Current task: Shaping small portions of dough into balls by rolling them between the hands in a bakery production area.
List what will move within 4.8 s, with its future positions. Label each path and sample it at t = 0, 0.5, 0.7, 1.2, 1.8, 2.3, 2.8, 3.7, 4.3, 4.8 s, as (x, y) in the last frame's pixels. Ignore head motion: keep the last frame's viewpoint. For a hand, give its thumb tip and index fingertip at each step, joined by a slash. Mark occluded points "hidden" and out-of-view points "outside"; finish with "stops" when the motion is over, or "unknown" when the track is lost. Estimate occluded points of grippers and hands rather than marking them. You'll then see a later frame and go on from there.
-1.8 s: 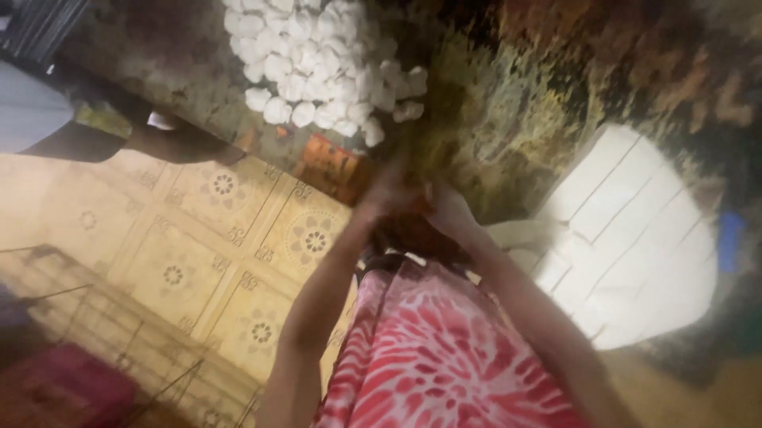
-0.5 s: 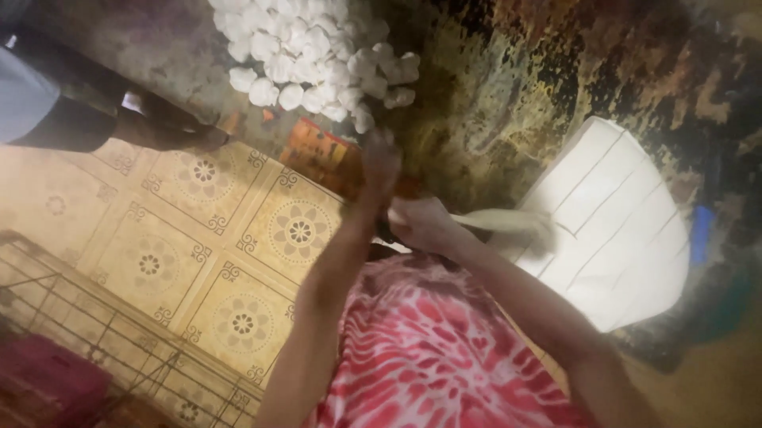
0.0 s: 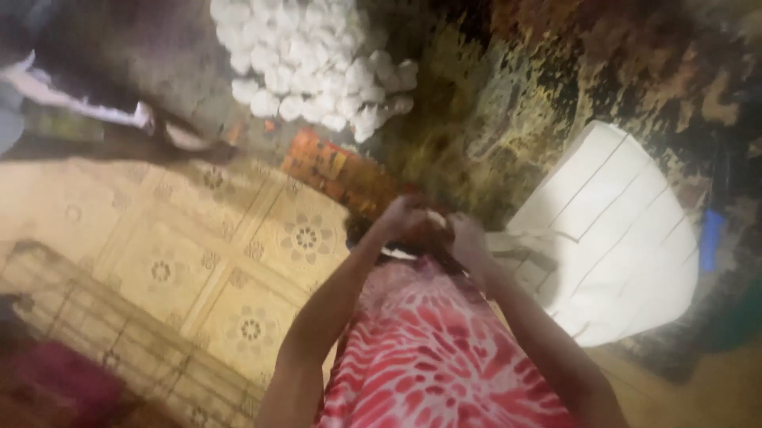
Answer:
long white dough strip: (498, 243) (499, 236) (500, 239) (492, 236) (492, 235) (471, 224) (474, 250) (471, 225) (448, 224) (441, 217)
left hand: (433, 212)/(433, 201) (457, 197)/(450, 196) (446, 183)/(435, 175) (444, 211)/(443, 192) (459, 205)/(452, 199) (419, 155)/(407, 128) (454, 214)/(449, 197) (427, 203)/(412, 151) (442, 201)/(436, 198) (439, 189)/(423, 192)
right hand: (447, 240)/(448, 218) (442, 223)/(450, 196) (440, 223)/(446, 213) (443, 226)/(439, 197) (442, 222)/(453, 196) (440, 201)/(446, 192) (455, 231)/(450, 208) (417, 223)/(423, 206) (443, 230)/(437, 190) (426, 220)/(437, 215)

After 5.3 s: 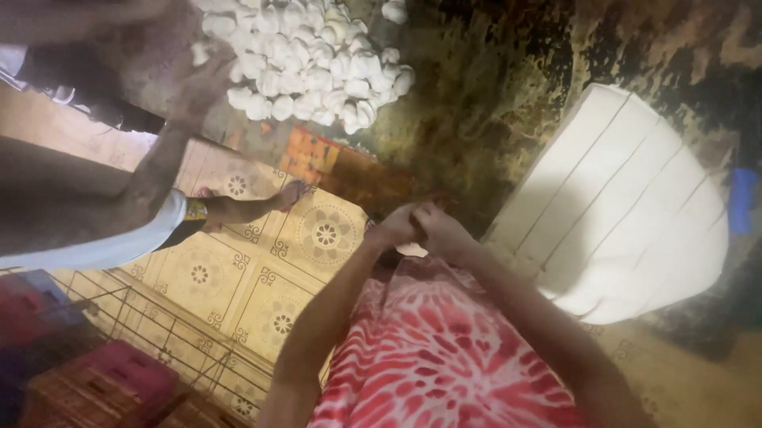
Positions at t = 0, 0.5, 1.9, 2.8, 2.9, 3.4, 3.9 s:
long white dough strip: (552, 170) (552, 170) (566, 180) (491, 173) (449, 190) (447, 214) (492, 189)
left hand: (432, 232)/(426, 207) (421, 213)/(424, 201) (499, 238)/(485, 234) (474, 151)/(449, 129) (403, 164)/(391, 138) (409, 196)/(403, 170) (418, 200)/(424, 178)
right hand: (415, 237)/(415, 207) (420, 232)/(415, 202) (550, 237)/(557, 223) (489, 237)/(538, 225) (489, 239)/(533, 227) (466, 256)/(473, 233) (415, 217)/(423, 187)

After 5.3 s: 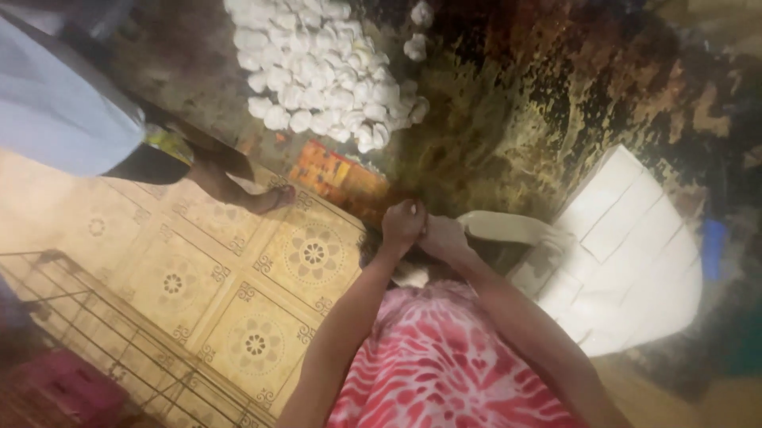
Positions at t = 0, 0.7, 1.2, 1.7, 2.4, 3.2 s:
long white dough strip: (500, 227) (500, 228) (494, 230) (506, 235) (503, 240) (516, 241)
left hand: (418, 206)/(413, 217) (421, 211)/(416, 216) (406, 180)/(392, 176) (438, 216)/(429, 219) (432, 228)/(433, 219) (446, 204)/(437, 212)
right hand: (414, 234)/(426, 231) (413, 238)/(423, 213) (403, 241)/(407, 234) (442, 240)/(437, 214) (423, 236)/(422, 218) (444, 236)/(447, 234)

